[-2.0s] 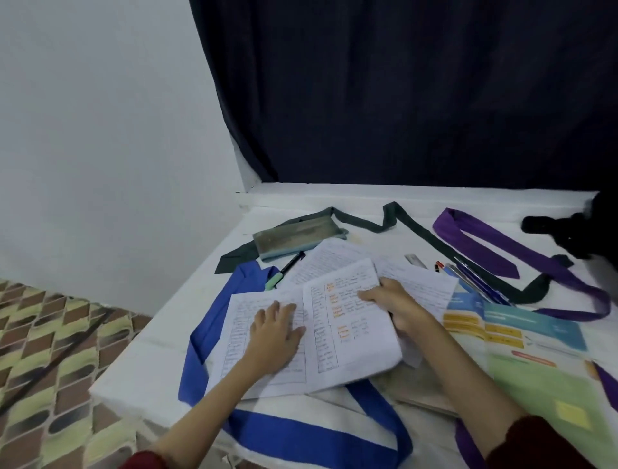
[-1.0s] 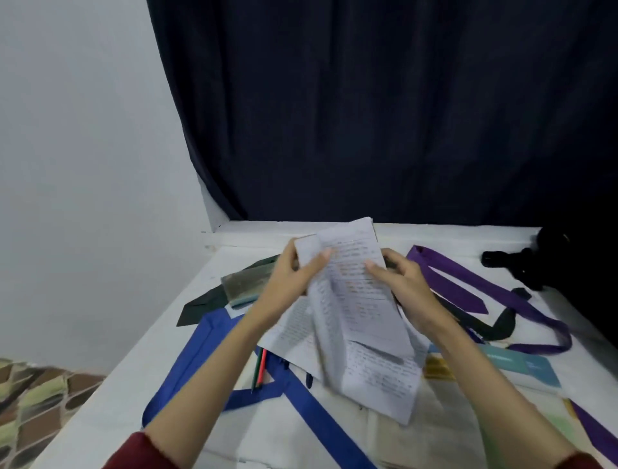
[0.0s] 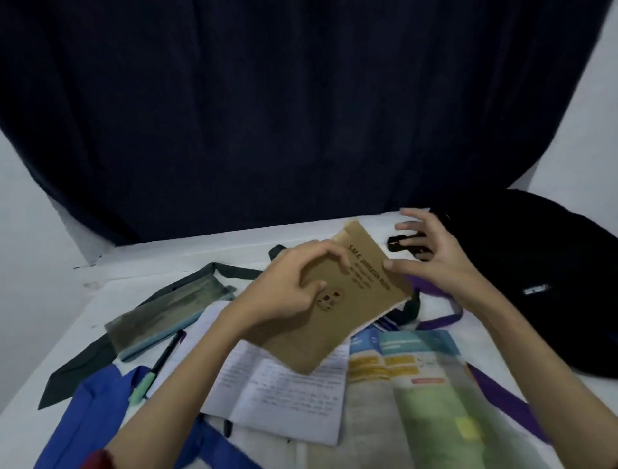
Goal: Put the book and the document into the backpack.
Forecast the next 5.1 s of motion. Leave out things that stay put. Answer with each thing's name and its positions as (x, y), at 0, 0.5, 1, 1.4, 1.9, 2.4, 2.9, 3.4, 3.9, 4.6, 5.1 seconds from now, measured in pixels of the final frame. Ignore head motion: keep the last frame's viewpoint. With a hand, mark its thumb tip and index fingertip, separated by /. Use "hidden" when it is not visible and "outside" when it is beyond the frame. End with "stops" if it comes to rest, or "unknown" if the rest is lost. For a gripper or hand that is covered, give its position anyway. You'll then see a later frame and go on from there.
brown exercise book: (328, 298) (432, 271) (446, 310) (492, 292) outside outside outside (587, 238) (543, 238) (519, 230) (520, 229)
black backpack: (536, 276) (536, 276) (536, 276) (536, 276) (536, 276) (513, 295) (517, 259) (533, 262) (551, 254) (573, 239) (589, 233)
left hand: (327, 279)/(347, 263) (414, 255)/(392, 221) (430, 316)/(407, 282) (464, 288)/(475, 260) outside (609, 334)/(587, 311) (569, 235)/(573, 209) (578, 122)/(591, 90) (576, 126)/(590, 96) (588, 115)/(604, 86) (588, 116)/(607, 87)
right hand: (383, 262)/(391, 218) (460, 253)/(450, 246) (466, 300)/(464, 282) (532, 258)/(552, 208) outside outside outside outside (557, 253)/(570, 245) (534, 243)/(540, 230) (516, 235)/(515, 238)

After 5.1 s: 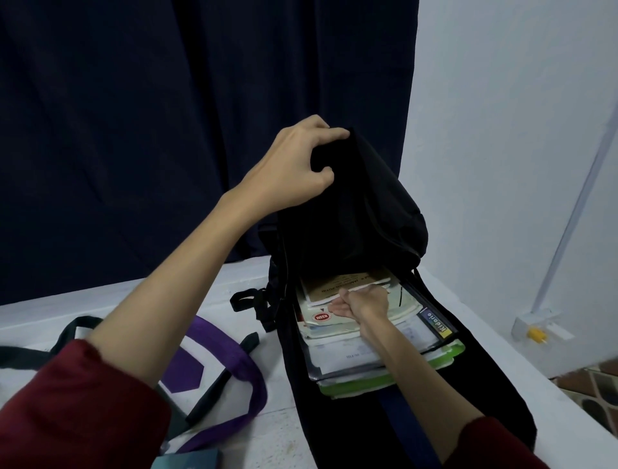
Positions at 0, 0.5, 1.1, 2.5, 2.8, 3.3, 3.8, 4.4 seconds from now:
black backpack: (372, 305) (376, 314) outside hidden hidden hidden hidden hidden
left hand: (327, 164)/(347, 127) (328, 168)/(348, 132) (288, 322)/(301, 292) outside outside outside outside outside
right hand: (339, 293)/(340, 296) (340, 298)/(344, 307) (352, 320)/(354, 331) (22, 429)/(43, 427) outside/(51, 457) outside outside outside/(40, 378)

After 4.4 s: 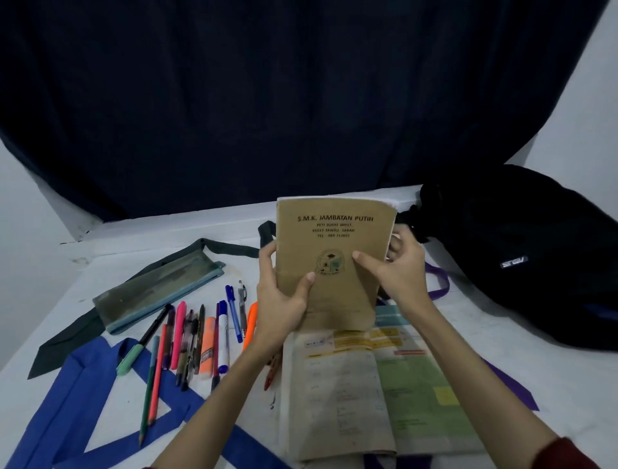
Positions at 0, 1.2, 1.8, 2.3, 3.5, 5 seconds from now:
brown exercise book: (331, 264) outside outside outside (596, 186) (561, 191)
black backpack: (526, 253) (608, 261) outside outside (608, 209) (577, 212)
left hand: (315, 272)/(286, 243) outside/(613, 283) (536, 225)/(553, 215) (567, 121)/(591, 109) outside outside
right hand: (353, 251)/(376, 226) outside outside outside (534, 213)/(561, 197) (531, 217)/(534, 220)

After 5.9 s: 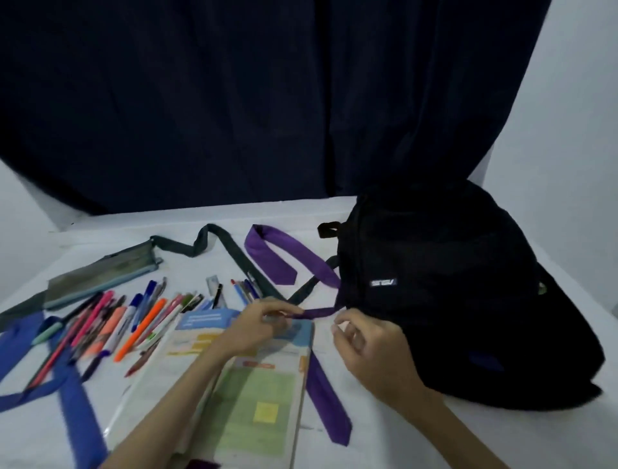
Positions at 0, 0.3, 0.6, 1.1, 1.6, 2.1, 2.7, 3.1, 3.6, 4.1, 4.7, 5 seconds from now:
Matematik textbook: (217, 392) (213, 388) (204, 392) (161, 358) (174, 355) (210, 367) (381, 335) (569, 268) (575, 243) (543, 274) (467, 223) (453, 224)
black backpack: (459, 290) (459, 290) (459, 290) (459, 290) (459, 290) (459, 290) (459, 290) (425, 286) (450, 302) (429, 242) (449, 234) (452, 235)
left hand: (290, 324)/(303, 316) (178, 355)/(166, 337) (180, 344)/(167, 328) (149, 320)/(154, 307) (210, 344)/(218, 308) (238, 341)/(238, 323) (329, 267)/(335, 245) (437, 354)/(440, 290) (384, 234)/(390, 223) (406, 103)/(411, 101) (447, 61)/(463, 61) (454, 64)/(469, 59)
right hand: (335, 324)/(336, 328) (285, 344)/(312, 339) (278, 335)/(290, 333) (246, 293)/(248, 276) (213, 312)/(233, 276) (268, 322)/(276, 304) (422, 323)/(427, 295) (602, 278)/(607, 252) (615, 241)/(591, 224) (596, 258)/(537, 241) (455, 223)/(474, 220) (435, 244)/(440, 241)

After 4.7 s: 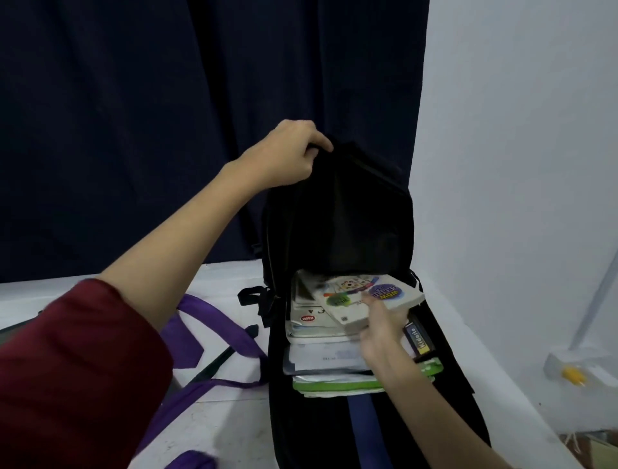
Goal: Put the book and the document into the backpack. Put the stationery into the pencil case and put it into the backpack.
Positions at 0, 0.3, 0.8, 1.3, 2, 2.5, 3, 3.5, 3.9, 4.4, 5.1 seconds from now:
Matematik textbook: (362, 295) (348, 296) (338, 288) (335, 286) (339, 284) (331, 289) hidden hidden hidden hidden hidden
black backpack: (352, 305) (354, 305) (355, 300) (353, 293) (354, 291) (356, 314) (361, 366) (370, 367) (318, 342) stops
mesh pencil case with blue zipper: (7, 348) (7, 348) (7, 348) (7, 348) (7, 348) (7, 348) (7, 348) (7, 348) (7, 348) (13, 370) (17, 341)
left hand: (313, 145)/(332, 144) (318, 147)/(336, 143) (317, 139)/(340, 133) (322, 133)/(346, 131) (326, 137)/(352, 136) (328, 165)/(353, 163) (346, 413)/(358, 398) (314, 437)/(330, 428) outside/(20, 386) outside outside
right hand: (354, 293)/(377, 288) (335, 317)/(345, 311) (332, 316)/(349, 312) (333, 306)/(348, 295) (325, 308)/(322, 304) (376, 254)/(394, 256) (426, 393)/(420, 390) (340, 375)/(335, 383) (85, 378)/(85, 384) (6, 357)/(2, 355) outside

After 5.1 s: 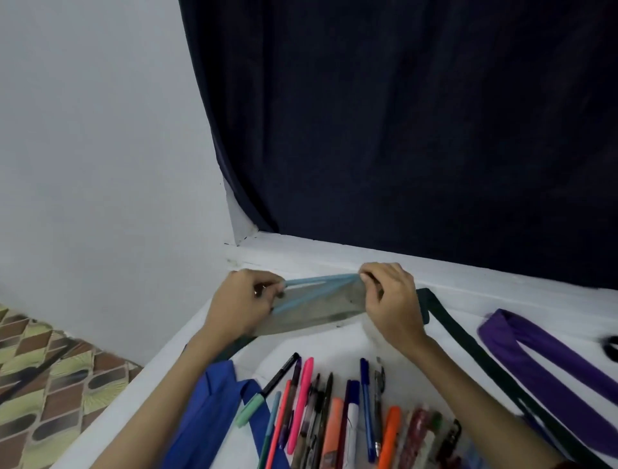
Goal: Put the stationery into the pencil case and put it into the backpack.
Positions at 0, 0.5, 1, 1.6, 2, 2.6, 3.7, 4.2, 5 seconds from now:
mesh pencil case with blue zipper: (314, 304) (448, 412) (526, 446) (479, 401) (486, 394) (472, 383) (511, 403) (490, 391) (441, 359)
bunch of purple and clear pens: outside outside outside outside outside outside (573, 396) (569, 443) (479, 407)
left hand: (281, 281)/(286, 291) (475, 416)/(499, 437) outside/(613, 445) (562, 466)/(505, 401) (547, 451)/(502, 389) (516, 438)/(485, 379) outside/(527, 375) outside/(500, 373) (494, 432)/(456, 344)
right hand: (368, 276)/(360, 275) (563, 414)/(534, 412) outside/(612, 452) outside/(611, 414) outside/(614, 406) (542, 450)/(566, 453) (553, 382)/(559, 388) (552, 393)/(565, 405) (550, 455)/(562, 462)

